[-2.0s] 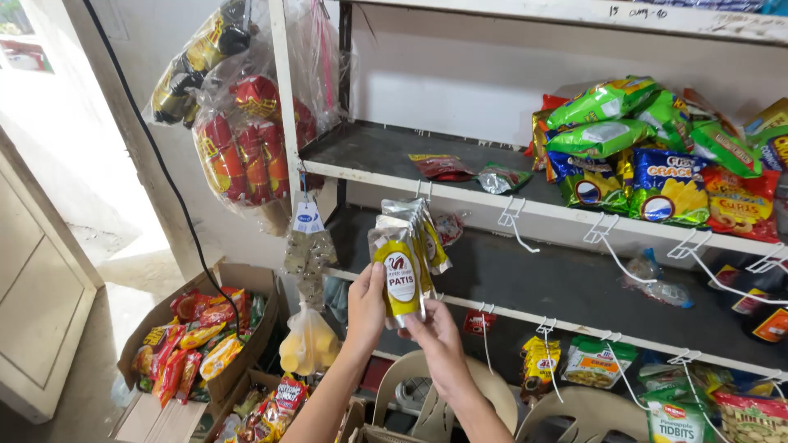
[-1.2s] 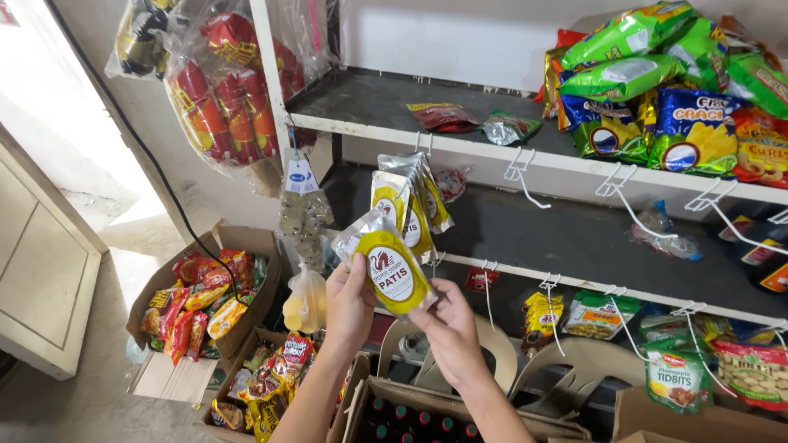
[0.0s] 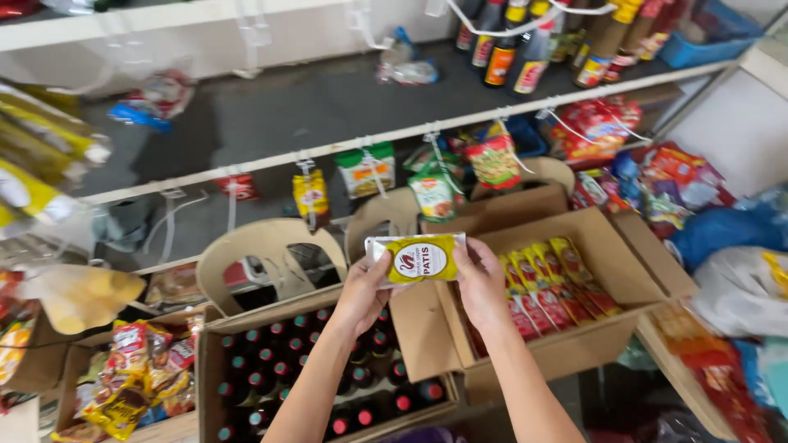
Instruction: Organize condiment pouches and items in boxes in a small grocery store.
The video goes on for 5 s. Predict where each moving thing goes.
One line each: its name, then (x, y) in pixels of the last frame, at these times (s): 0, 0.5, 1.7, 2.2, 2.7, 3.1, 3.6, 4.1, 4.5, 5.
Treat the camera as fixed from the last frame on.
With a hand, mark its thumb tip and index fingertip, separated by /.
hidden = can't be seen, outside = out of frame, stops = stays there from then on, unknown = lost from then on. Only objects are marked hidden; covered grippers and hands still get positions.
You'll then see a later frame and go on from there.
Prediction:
yellow and silver Patis pouch: (416, 260) (542, 306) (602, 263) (606, 260) (582, 273) (570, 263) (572, 255) (569, 253) (570, 251) (575, 255)
left hand: (386, 253)/(401, 252) (554, 320)/(552, 302) (635, 243)/(631, 241) (636, 240)/(625, 235) (612, 264)/(592, 246) (601, 257)/(582, 236) (601, 246)/(581, 228) (600, 246)/(590, 227) (600, 250)/(593, 228) (593, 253)/(578, 233)
right hand: (460, 250)/(458, 239) (605, 278)/(603, 277) (649, 241)/(639, 237) (651, 233)/(647, 229) (614, 264)/(612, 252) (600, 256)/(599, 238) (600, 250)/(601, 230) (598, 251)/(601, 233) (604, 251)/(601, 231) (611, 250)/(609, 233)

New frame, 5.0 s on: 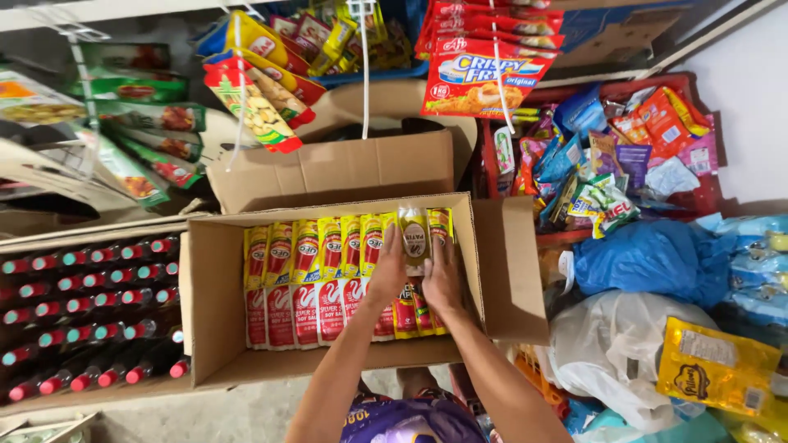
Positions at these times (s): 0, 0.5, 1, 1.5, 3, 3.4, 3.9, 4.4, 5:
yellow and silver Patis pouch: (414, 237) (394, 230) stops
left hand: (403, 258)/(395, 226) (347, 261)/(349, 245) (161, 340)/(179, 306) outside outside outside outside outside outside
right hand: (427, 259)/(437, 234) (402, 264)/(407, 244) (251, 300)/(246, 272) (35, 399)/(36, 360) outside outside outside outside outside

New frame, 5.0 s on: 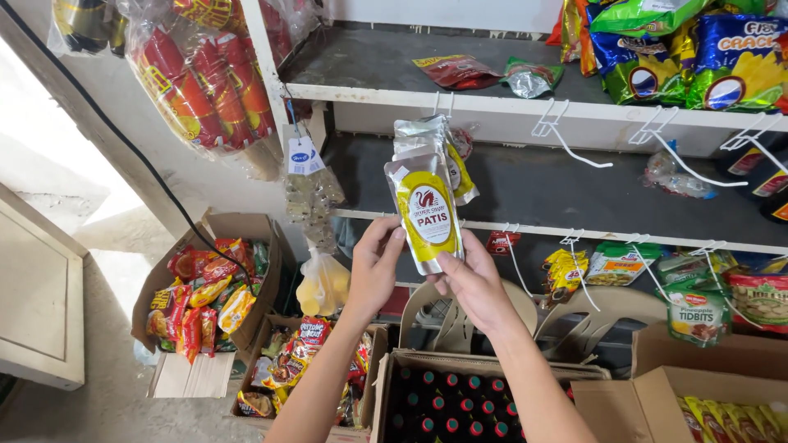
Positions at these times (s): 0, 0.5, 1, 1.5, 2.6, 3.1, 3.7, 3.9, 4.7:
yellow and silver Patis pouch: (426, 213) (418, 223) (414, 235) hidden (655, 429) outside outside outside (767, 435)
left hand: (402, 231)/(409, 222) (386, 184)/(412, 182) (383, 201)/(407, 199) (453, 338)/(460, 321) (663, 370)/(663, 371) (737, 432)/outside outside outside (765, 405)/(757, 405)
right hand: (442, 254)/(435, 235) (421, 270)/(425, 245) (418, 286)/(425, 240) (455, 283)/(426, 293) (693, 433)/(683, 409) outside outside outside outside

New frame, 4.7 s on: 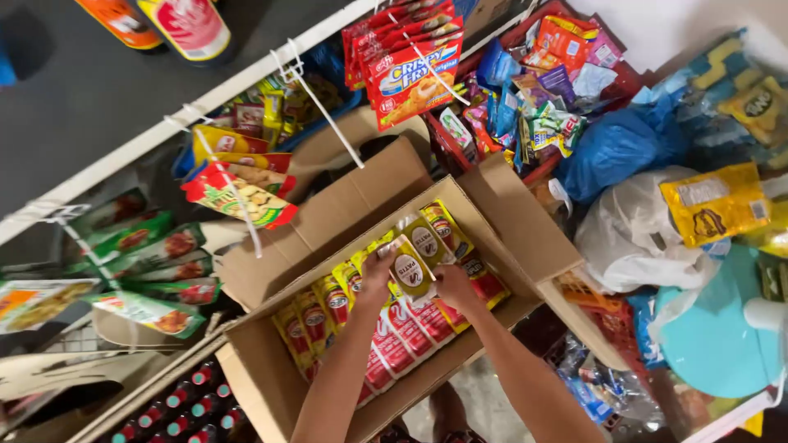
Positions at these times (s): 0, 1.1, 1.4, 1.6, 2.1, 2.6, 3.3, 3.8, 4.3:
yellow and silver Patis pouch: (408, 271) (397, 254) (401, 261) (397, 268) stops
left hand: (393, 247)/(394, 243) (421, 268)/(397, 248) (415, 278)/(402, 270) (392, 287)/(389, 284) (294, 374)/(299, 376) outside outside outside outside
right hand: (433, 283)/(431, 275) (429, 272)/(421, 257) (432, 274)/(438, 261) (428, 283)/(435, 270) (326, 355)/(333, 336) outside outside outside outside

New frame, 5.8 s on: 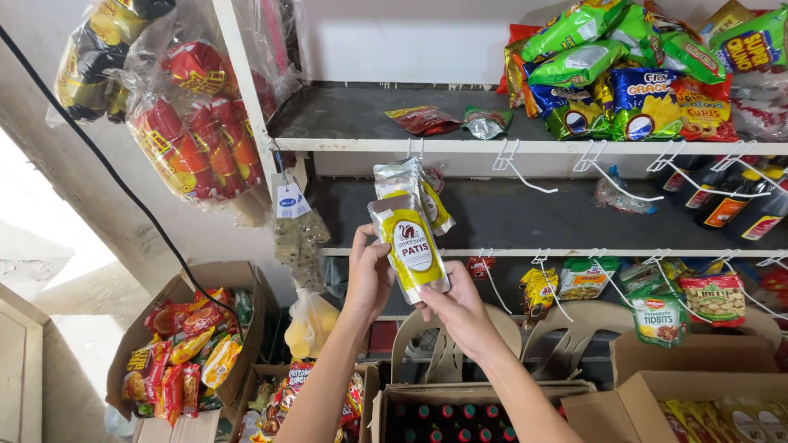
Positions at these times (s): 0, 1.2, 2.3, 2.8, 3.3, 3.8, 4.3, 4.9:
yellow and silver Patis pouch: (410, 247) (447, 296) outside outside outside outside (758, 416) (768, 378)
left hand: (386, 247)/(383, 233) (427, 267)/(414, 255) (721, 418)/outside outside outside outside/(778, 415) (742, 436)/(709, 415) (759, 407)/(736, 383)
right hand: (424, 288)/(429, 276) (486, 341)/(435, 317) outside outside outside outside outside (763, 418)/(775, 427)

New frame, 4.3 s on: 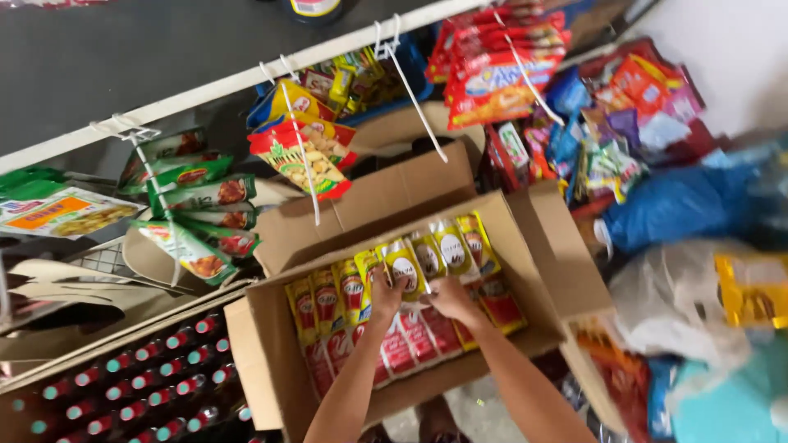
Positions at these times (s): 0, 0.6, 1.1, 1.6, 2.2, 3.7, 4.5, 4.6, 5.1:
yellow and silver Patis pouch: (403, 269) (400, 236) (410, 234) (406, 235) (402, 248) outside hidden hidden hidden
left hand: (407, 276)/(385, 260) (417, 250)/(395, 230) (424, 249)/(411, 228) (436, 249)/(414, 226) (436, 266)/(413, 242) outside outside outside outside
right hand: (419, 298)/(429, 296) (430, 251)/(443, 254) (430, 254)/(442, 256) (438, 237)/(454, 232) (433, 255)/(443, 245) outside outside outside outside

